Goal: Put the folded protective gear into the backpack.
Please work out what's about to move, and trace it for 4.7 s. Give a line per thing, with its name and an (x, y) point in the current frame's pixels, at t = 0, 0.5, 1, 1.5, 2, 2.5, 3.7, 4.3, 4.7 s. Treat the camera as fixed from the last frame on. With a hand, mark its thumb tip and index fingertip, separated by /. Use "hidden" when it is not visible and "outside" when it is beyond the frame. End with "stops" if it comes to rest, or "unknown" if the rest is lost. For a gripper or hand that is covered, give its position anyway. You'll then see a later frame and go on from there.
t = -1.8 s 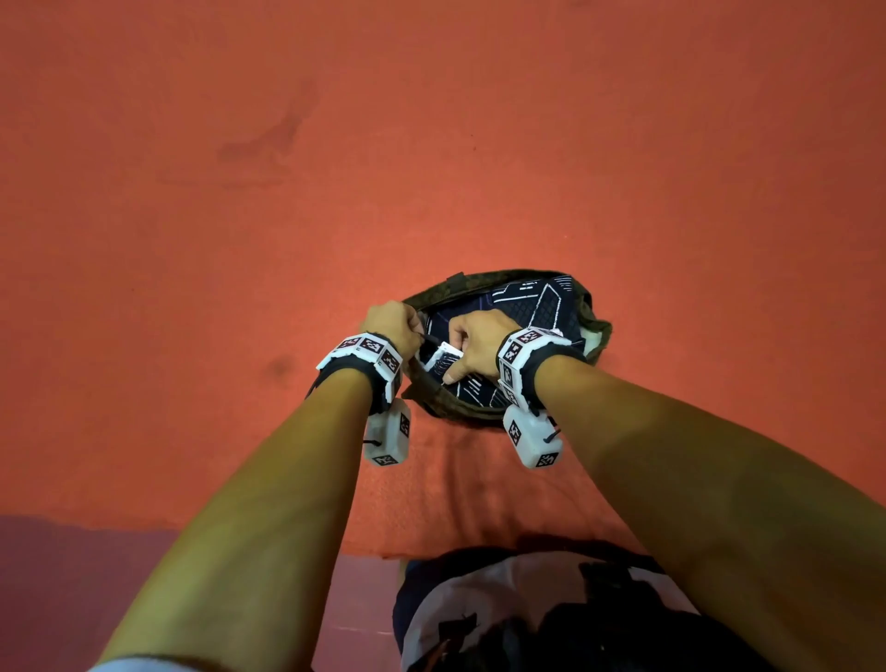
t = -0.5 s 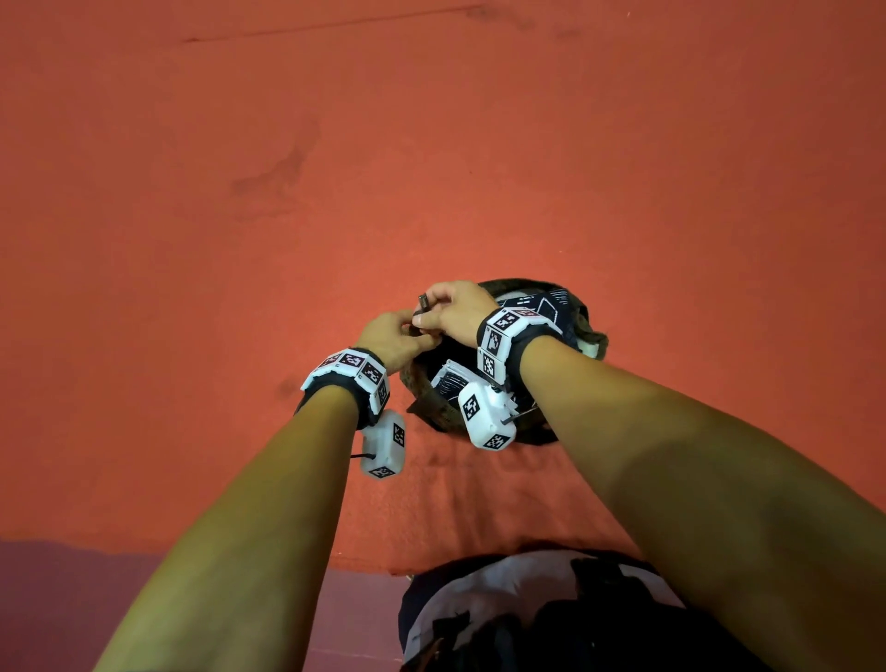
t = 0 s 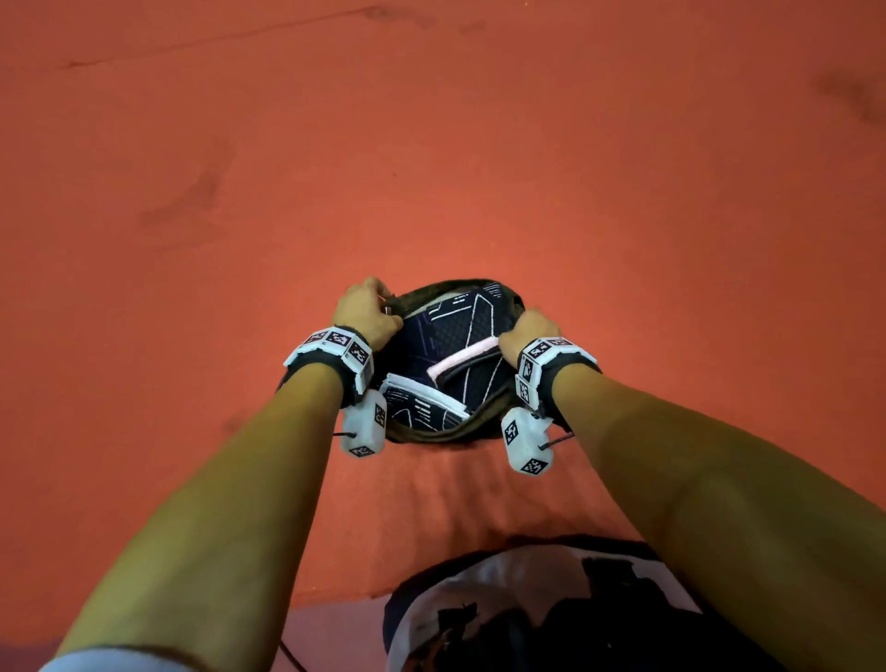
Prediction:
olive leopard-print zip bag: (446, 363) (457, 363) (449, 370) (454, 370) (464, 379) (465, 368) (467, 376) stops
left hand: (397, 319)/(390, 299) (426, 306)/(425, 305) (434, 311)/(420, 297) (431, 317)/(422, 325) (435, 320)/(420, 313) (433, 289)/(421, 289) (434, 269)/(435, 270) (429, 284)/(441, 272) (459, 274)/(460, 273)
right hand: (507, 340)/(522, 332) (524, 363)/(545, 358) (498, 352)/(501, 358) (465, 300)/(468, 310) (504, 323)/(508, 308) (507, 303)/(515, 286) (513, 278)/(520, 283) (525, 272)/(526, 310) (538, 294)/(531, 320)

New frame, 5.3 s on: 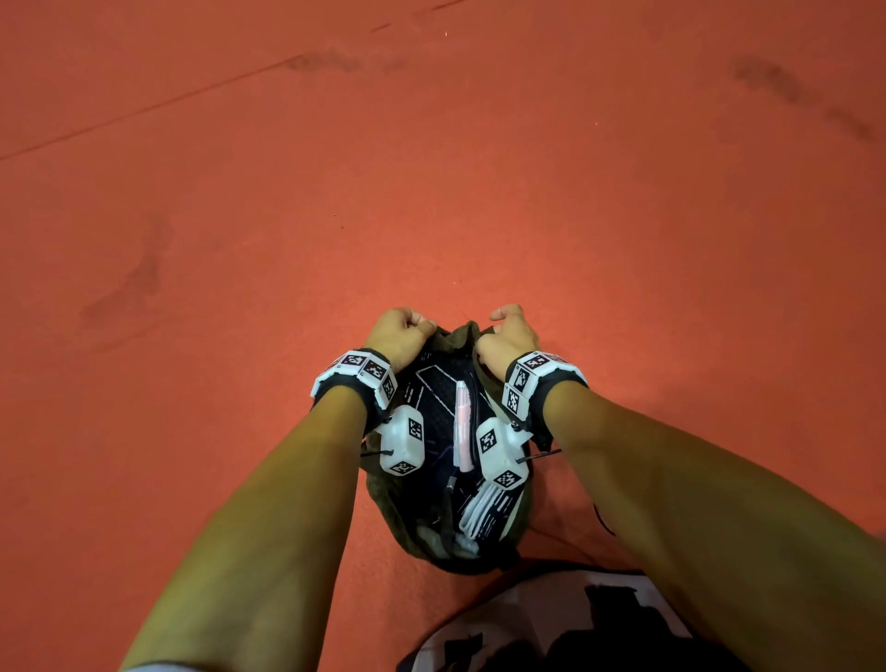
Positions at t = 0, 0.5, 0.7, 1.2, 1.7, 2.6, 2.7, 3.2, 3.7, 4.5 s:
olive leopard-print zip bag: (446, 446) (451, 467) (452, 482) (457, 488) (455, 488) (453, 478) stops
left hand: (431, 322)/(431, 330) (419, 337)/(427, 341) (453, 351)/(434, 365) (429, 351)/(431, 362) (429, 362)/(429, 374) (432, 365)/(452, 368) (436, 363)/(457, 366) (454, 354)/(469, 353) (474, 354)/(462, 355) (436, 365)/(448, 370)
right hand: (485, 350)/(487, 320) (476, 342)/(478, 360) (461, 372)/(472, 391) (460, 411)/(479, 412) (457, 405)/(482, 390) (456, 390)/(457, 367) (454, 390)/(464, 368) (454, 383)/(468, 384) (448, 370)/(467, 384) (464, 353)/(475, 375)

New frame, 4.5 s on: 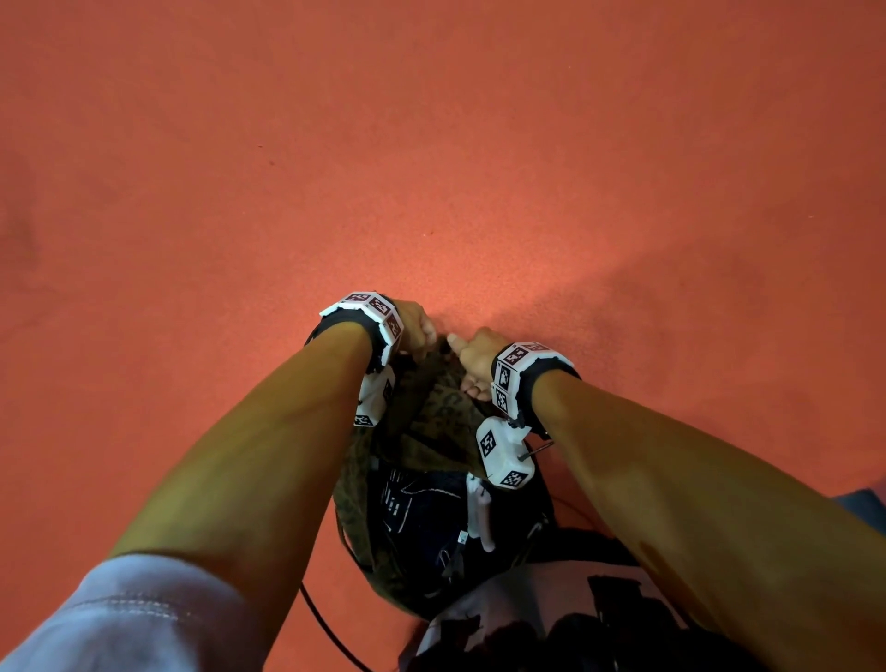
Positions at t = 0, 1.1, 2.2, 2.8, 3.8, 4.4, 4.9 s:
olive leopard-print zip bag: (438, 482) (435, 463) (438, 511) (439, 510) (390, 452) (406, 441) (403, 460)
left hand: (413, 353)/(428, 358) (368, 342)/(351, 357) (330, 451)/(328, 468) (369, 511)/(374, 532) (316, 420)/(320, 428) (357, 477)/(318, 466) (354, 457)/(350, 473)
right hand: (445, 336)/(459, 356) (463, 359)/(472, 368) (455, 418)/(482, 392) (491, 462)/(513, 428) (454, 398)/(469, 358) unknown

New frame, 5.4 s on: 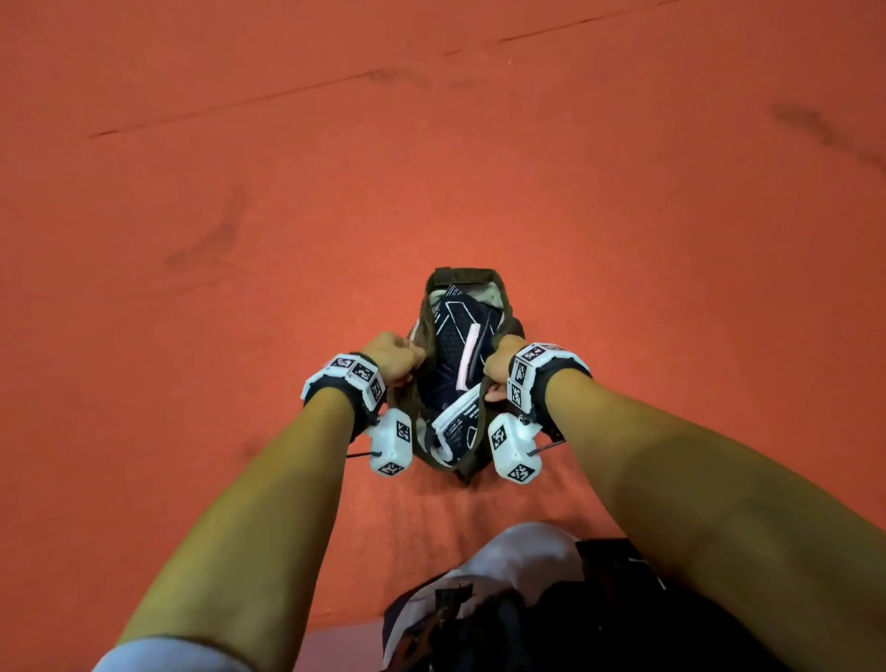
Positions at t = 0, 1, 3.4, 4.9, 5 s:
left hand: (416, 362)/(417, 366) (423, 438)/(416, 433) (414, 430)/(390, 438) (408, 428)/(386, 427) (421, 427)/(395, 424)
right hand: (473, 369)/(486, 368) (456, 407)/(446, 403) (428, 418)/(435, 418) (439, 402)/(446, 404) (435, 408)/(441, 406)

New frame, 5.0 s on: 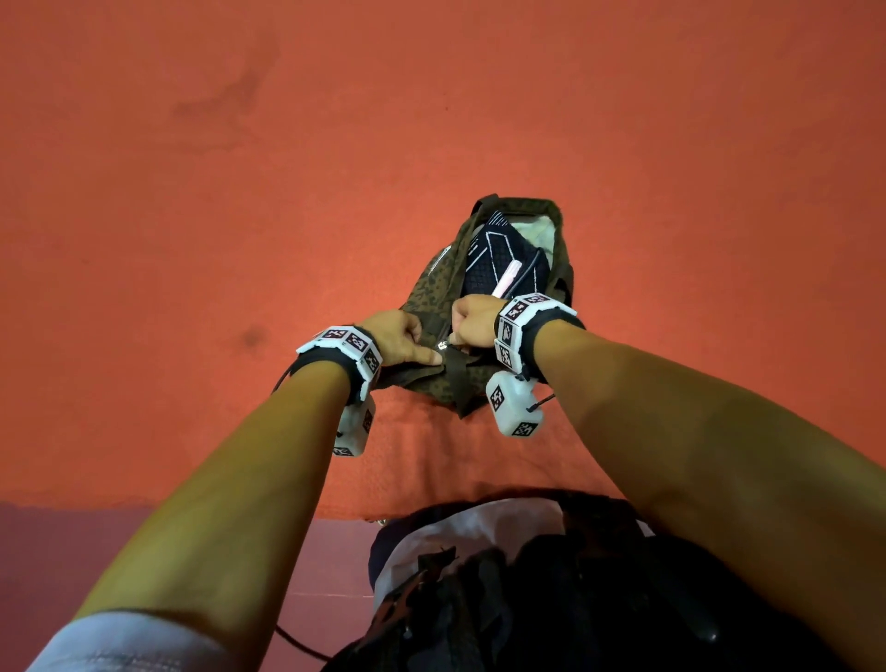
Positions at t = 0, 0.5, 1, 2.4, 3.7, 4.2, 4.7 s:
olive leopard-print zip bag: (485, 302) (486, 306) (475, 318) (495, 300) (515, 314) (766, 371) outside
left hand: (437, 356)/(411, 347) (432, 360)/(407, 350) (423, 381)/(414, 369) (494, 280)/(477, 277) (507, 304)/(488, 308) (753, 352)/(734, 348) outside
right hand: (456, 339)/(463, 339) (444, 338)/(460, 327) (494, 303)/(495, 298) (533, 236)/(543, 230) (534, 295)/(534, 311) (803, 350)/(820, 368) outside

